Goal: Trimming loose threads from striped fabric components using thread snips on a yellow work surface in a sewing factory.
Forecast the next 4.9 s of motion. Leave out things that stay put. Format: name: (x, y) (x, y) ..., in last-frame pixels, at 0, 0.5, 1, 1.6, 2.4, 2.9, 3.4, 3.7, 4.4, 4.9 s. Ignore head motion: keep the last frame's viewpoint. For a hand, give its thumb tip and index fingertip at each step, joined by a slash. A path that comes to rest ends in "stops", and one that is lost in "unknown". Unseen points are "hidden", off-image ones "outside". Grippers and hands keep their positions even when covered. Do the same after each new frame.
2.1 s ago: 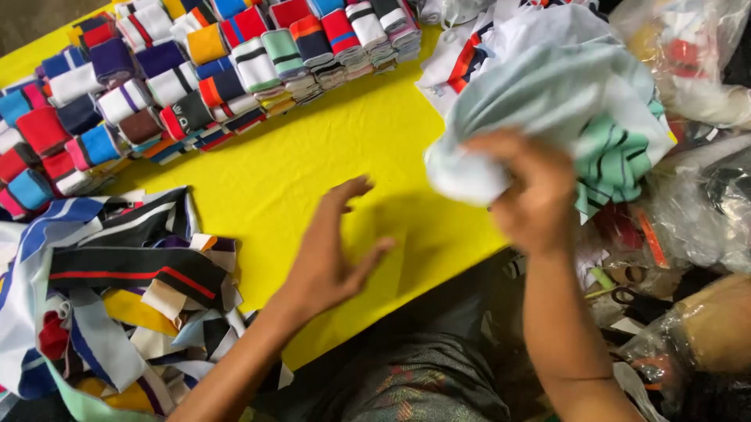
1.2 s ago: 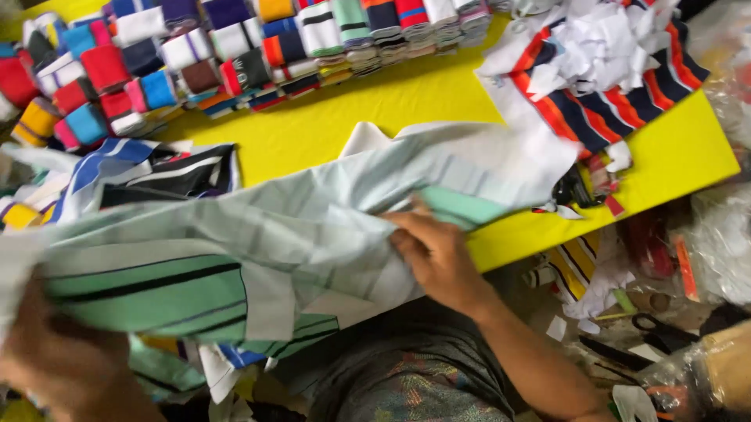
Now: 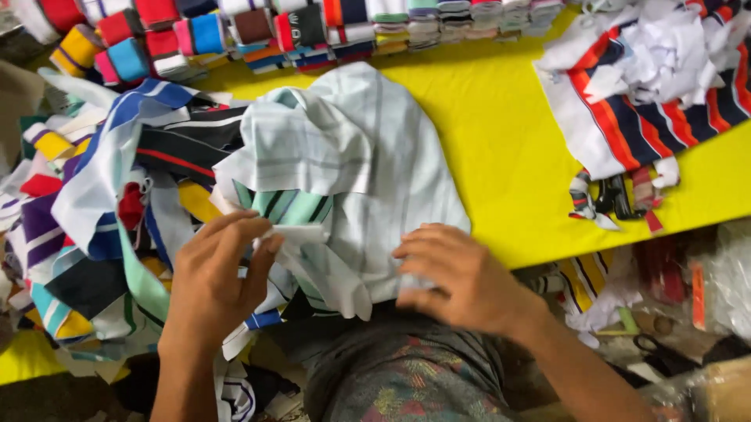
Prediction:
mint green striped fabric with white edges: (334, 193) (296, 222) (317, 208) (286, 210) (313, 216) (303, 223) (272, 220) (240, 216) (268, 248) (289, 227)
left hand: (277, 238)/(269, 233) (1, 228)/(38, 243) (89, 200)/(92, 209) (422, 237)/(416, 204) (141, 264)/(171, 270) (69, 182)/(77, 266) unknown
right hand: (399, 296)/(395, 272) (523, 227)/(516, 204) (466, 173)/(473, 140) (439, 227)/(442, 184) (555, 149)/(543, 129) (490, 194)/(483, 168) (465, 197)/(453, 201) (415, 223)/(427, 235) (455, 232)/(458, 240) (467, 188)/(464, 194)

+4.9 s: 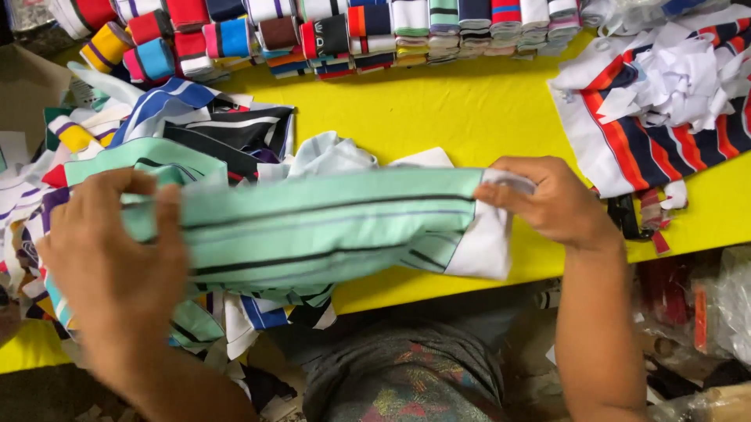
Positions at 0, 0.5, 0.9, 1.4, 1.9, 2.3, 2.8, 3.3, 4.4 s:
mint green striped fabric with white edges: (305, 229) (266, 229) (271, 231) (270, 229) (259, 227) (237, 230) (234, 223) (236, 217) (239, 219)
thread snips with white wrapped handle: (674, 196) (674, 196) (674, 196) (676, 196) (734, 249) (458, 149) (435, 158) (425, 155) (439, 162)
left hand: (171, 182)/(141, 181) (431, 209)/(429, 198) (410, 189)/(388, 193) (406, 196)/(426, 183) (417, 204)/(429, 170) (414, 197)/(422, 158) (380, 188)/(399, 141) (394, 175)/(395, 156) (398, 194)/(407, 150)
right hand: (480, 197)/(476, 203) (477, 182)/(473, 188) (671, 202)/(673, 201) (666, 193)/(703, 168) (721, 240)/(694, 218) (475, 159)/(449, 147) (450, 161)/(429, 162) (427, 167)/(415, 165) (438, 171)/(414, 170)

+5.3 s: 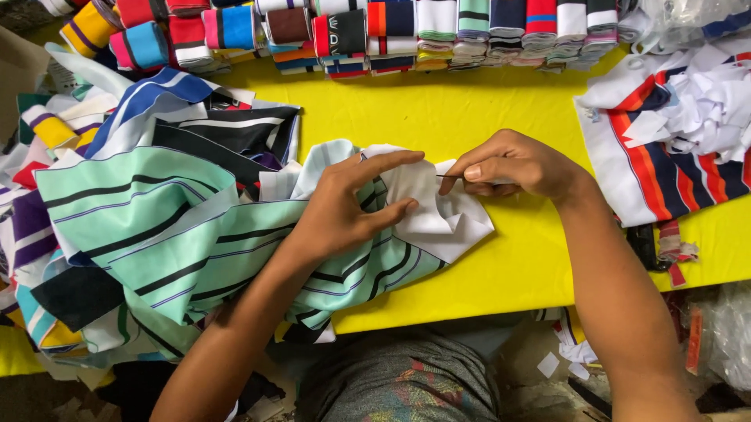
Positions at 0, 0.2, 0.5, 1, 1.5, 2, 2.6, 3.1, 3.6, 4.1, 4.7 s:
thread snips with white wrapped handle: (467, 179) (466, 180) (459, 186) (462, 181) (460, 187) (456, 186) (464, 187) (456, 193) stops
left hand: (410, 205)/(423, 154) (414, 211)/(427, 158) (420, 213)/(431, 161) (416, 211)/(429, 159) (419, 214)/(433, 165) (420, 212)/(434, 166) (419, 209)/(439, 170) (419, 216)/(433, 178) (421, 212)/(436, 174) (415, 214)/(438, 178) (411, 220)/(437, 181)
right hand: (473, 179)/(442, 190) (473, 181)/(441, 189) (467, 185)/(433, 184) (465, 184)/(443, 190) (460, 189)/(433, 185) (456, 191)/(432, 186) (465, 191)/(440, 186) (460, 199)/(435, 195) (462, 197)/(438, 195) (457, 198)/(469, 199) (455, 199)/(461, 211)

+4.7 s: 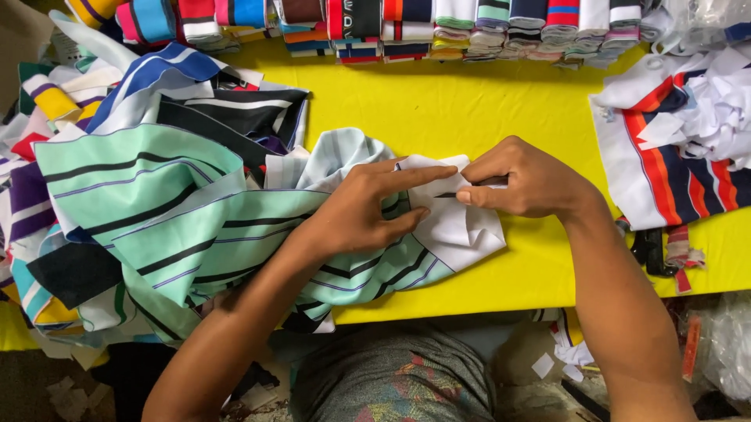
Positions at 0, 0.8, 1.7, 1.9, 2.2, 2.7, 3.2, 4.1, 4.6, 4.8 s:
thread snips with white wrapped handle: (464, 190) (457, 191) (450, 199) stops
right hand: (462, 194)/(467, 206) (453, 198)/(475, 208) (445, 206)/(467, 212) stops

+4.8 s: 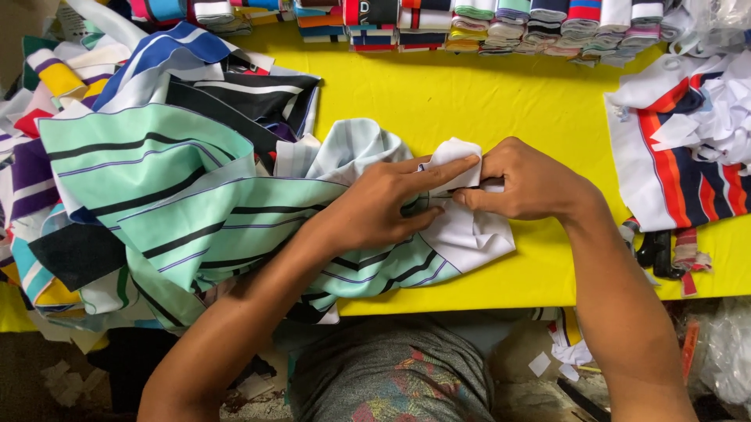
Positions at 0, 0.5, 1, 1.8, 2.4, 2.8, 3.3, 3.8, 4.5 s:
mint green striped fabric with white edges: (243, 210) (242, 210) (243, 209) (242, 211) (243, 211) (242, 210) (242, 209) (242, 211) (260, 200)
thread snips with white wrapped handle: (460, 190) (459, 189) (461, 189) (459, 189) (459, 188) (460, 188) (461, 188) (536, 171) (636, 72)
left hand: (434, 211)/(474, 158) (434, 210)/(475, 157) (435, 210)/(475, 156) (434, 210)/(474, 159) (436, 211)/(474, 158) (435, 211)/(474, 159) (434, 210)/(475, 157) (439, 206)/(468, 144) (380, 168)/(368, 164)
right hand: (457, 199)/(486, 206) (452, 200)/(486, 205) (456, 199)/(488, 205) (449, 199)/(486, 205) (450, 200)/(488, 205) (453, 201)/(488, 207) (451, 200)/(484, 207) (509, 186)/(486, 185) (583, 69)/(596, 73)

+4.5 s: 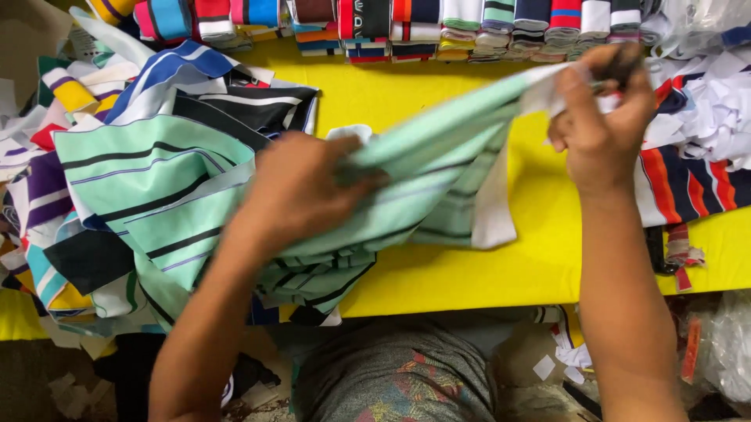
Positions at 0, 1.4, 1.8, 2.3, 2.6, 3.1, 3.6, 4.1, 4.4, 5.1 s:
mint green striped fabric with white edges: (264, 205) (239, 220) (237, 216) (248, 213) stops
thread snips with white wrapped handle: (615, 76) (494, 173) (491, 173) (493, 144) (499, 135) (495, 140) (498, 124) (495, 129) (493, 128) (488, 128)
left hand: (377, 173)/(366, 170) (413, 209)/(392, 202) (407, 207)/(393, 204) (392, 155)/(427, 162) (413, 186)/(430, 168) (414, 192)/(426, 191) (422, 195)/(436, 179) (430, 185)/(440, 172) (431, 196)/(444, 192) (428, 183)/(439, 172)
right hand: (566, 75)/(578, 78) (491, 185)/(444, 162) (457, 202)/(453, 200) (463, 166)/(459, 165) (469, 159)/(461, 157) (466, 163)/(463, 163) (467, 143)/(462, 140) (464, 147)/(458, 145) (463, 144)/(457, 142) (460, 141)/(457, 127)

